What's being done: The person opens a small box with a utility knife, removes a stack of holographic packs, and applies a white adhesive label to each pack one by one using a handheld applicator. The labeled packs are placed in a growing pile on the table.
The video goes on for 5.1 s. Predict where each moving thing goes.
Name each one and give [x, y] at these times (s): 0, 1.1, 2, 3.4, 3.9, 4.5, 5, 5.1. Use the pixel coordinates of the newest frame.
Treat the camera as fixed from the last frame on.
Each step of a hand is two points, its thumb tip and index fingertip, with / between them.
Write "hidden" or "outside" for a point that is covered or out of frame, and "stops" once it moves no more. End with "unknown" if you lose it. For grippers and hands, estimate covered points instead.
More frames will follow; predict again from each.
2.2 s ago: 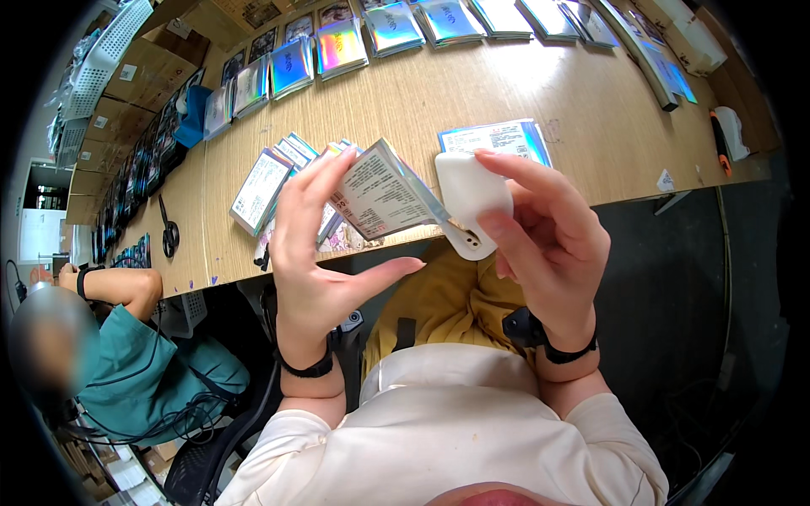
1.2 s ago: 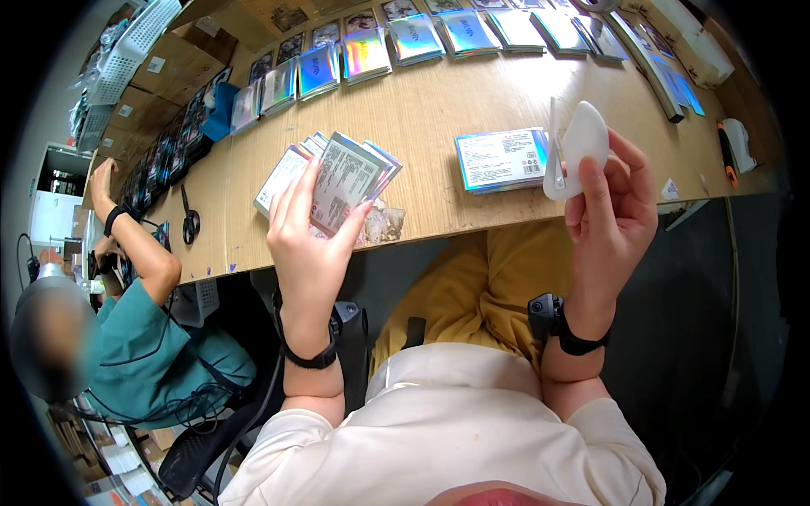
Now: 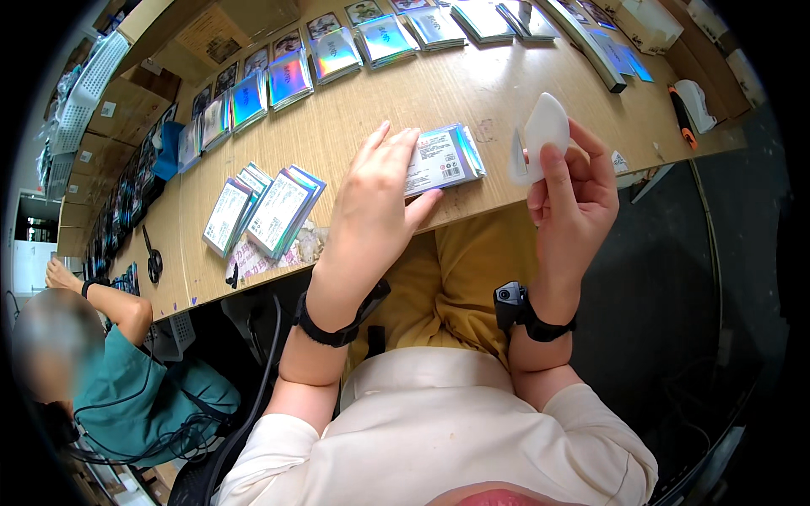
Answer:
white plastic letter opener: [542, 137] [444, 189] [410, 218] [406, 208] [415, 210] [418, 215] [414, 219] [418, 212]
holographic foil pack: [437, 159] [296, 200] [294, 188] [270, 198] [278, 207] [290, 208] [300, 231] [301, 233]
left hand: [431, 189]/[419, 133] [253, 202]/[311, 155] [267, 196]/[271, 177] [253, 219]/[251, 193] [257, 234]/[245, 205] [286, 227]/[273, 184] [300, 235]/[276, 198] [302, 237]/[279, 201]
right hand: [552, 146]/[560, 122] [453, 199]/[467, 139] [421, 229]/[431, 161] [420, 219]/[415, 172] [427, 218]/[422, 172] [434, 220]/[425, 175] stops

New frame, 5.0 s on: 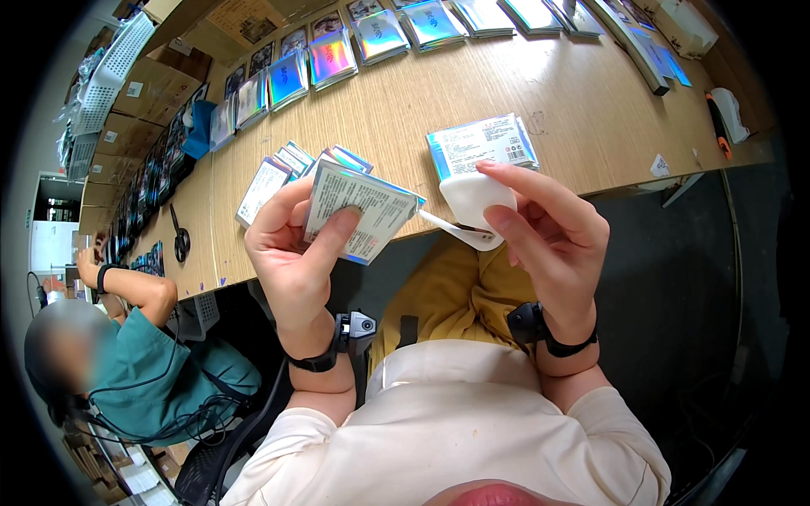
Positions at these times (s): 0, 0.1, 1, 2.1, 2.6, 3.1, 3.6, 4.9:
white plastic letter opener: [475, 207] [479, 200] [480, 213] [473, 216] [481, 209] [485, 204] [594, 147] [607, 145]
holographic foil pack: [361, 213] [362, 214] [381, 234] [364, 216] [398, 221] [421, 230] [393, 222] [321, 188]
left hand: [351, 217]/[327, 176] [353, 219]/[330, 179] [370, 235]/[365, 200] [410, 226]/[368, 180] [434, 239]/[383, 165] [427, 248]/[404, 192] [400, 249]/[369, 189] [473, 176]/[467, 131]
right hand: [494, 212]/[489, 164] [496, 211]/[493, 161] [498, 214]/[486, 167] [492, 221]/[491, 179] [500, 217]/[492, 174] [503, 207]/[501, 188] [601, 158]/[605, 141] [618, 155]/[622, 137]

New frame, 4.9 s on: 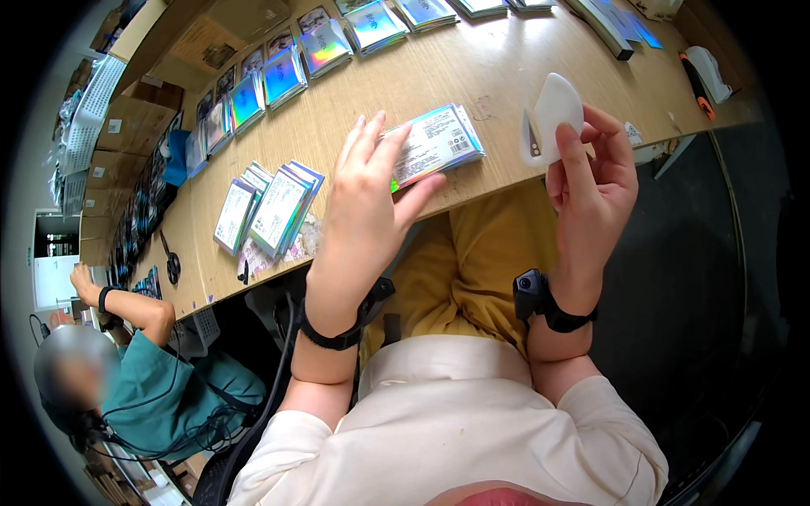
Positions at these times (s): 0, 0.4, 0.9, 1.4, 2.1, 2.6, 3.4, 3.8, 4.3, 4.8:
white plastic letter opener: [553, 119] [541, 119] [546, 126] [509, 113] [541, 109] [574, 113] [534, 121] [444, 179] [418, 186] [415, 193]
stack of holographic foil packs: [432, 147] [434, 145] [427, 123] [438, 122] [437, 124] [430, 120] [425, 124] stops
holographic foil pack: hidden hidden hidden hidden hidden hidden [381, 120] [348, 197] [327, 208] [309, 207]
left hand: [419, 173]/[407, 129] [415, 158]/[426, 103] [426, 146]/[429, 111] [390, 130]/[329, 66] [407, 131]/[413, 105] [425, 135]/[416, 91] [397, 152]/[363, 87] [337, 195]/[330, 146] [322, 210]/[303, 161] [310, 224]/[277, 167]
right hand: [566, 128]/[570, 108] [555, 124]/[556, 109] [552, 134]/[538, 118] [493, 145]/[506, 129] [532, 117]/[530, 105] [580, 120]/[572, 104] [540, 128]/[544, 94] [457, 187]/[455, 121] [430, 195]/[421, 136] [430, 199]/[413, 147]

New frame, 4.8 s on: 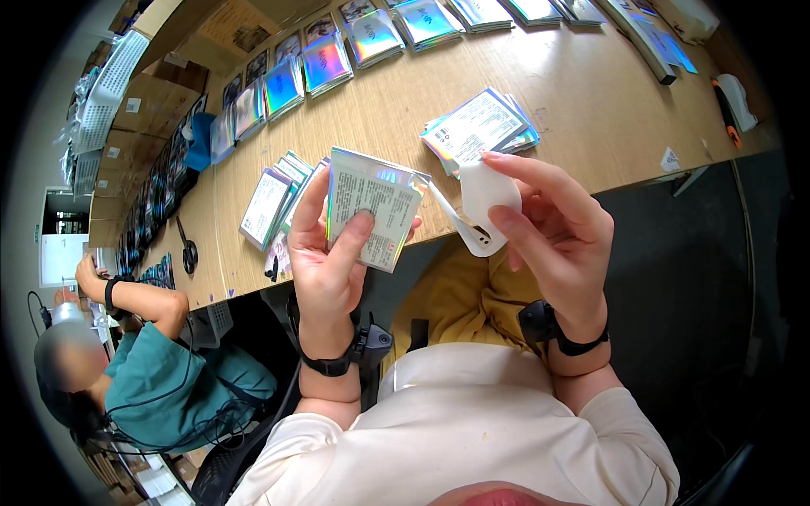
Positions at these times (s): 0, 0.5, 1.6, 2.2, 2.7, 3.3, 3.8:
white plastic letter opener: [486, 205] [492, 212] [487, 212] [493, 208] [603, 140] [591, 146] [608, 147]
holographic foil pack: [372, 209] [379, 231] [411, 234] [424, 229] [464, 269] [319, 207] [318, 213]
left hand: [363, 226]/[329, 160] [385, 246]/[367, 185] [418, 251]/[388, 190] [423, 255]/[396, 199] [436, 291]/[423, 238] [329, 223]/[301, 201] [481, 224]/[477, 158]
right hand: [498, 211]/[491, 157] [505, 216]/[501, 171] [506, 213]/[500, 176] [510, 208]/[507, 180] [615, 153]/[619, 134] [604, 153]/[607, 134] [617, 157]/[626, 139]

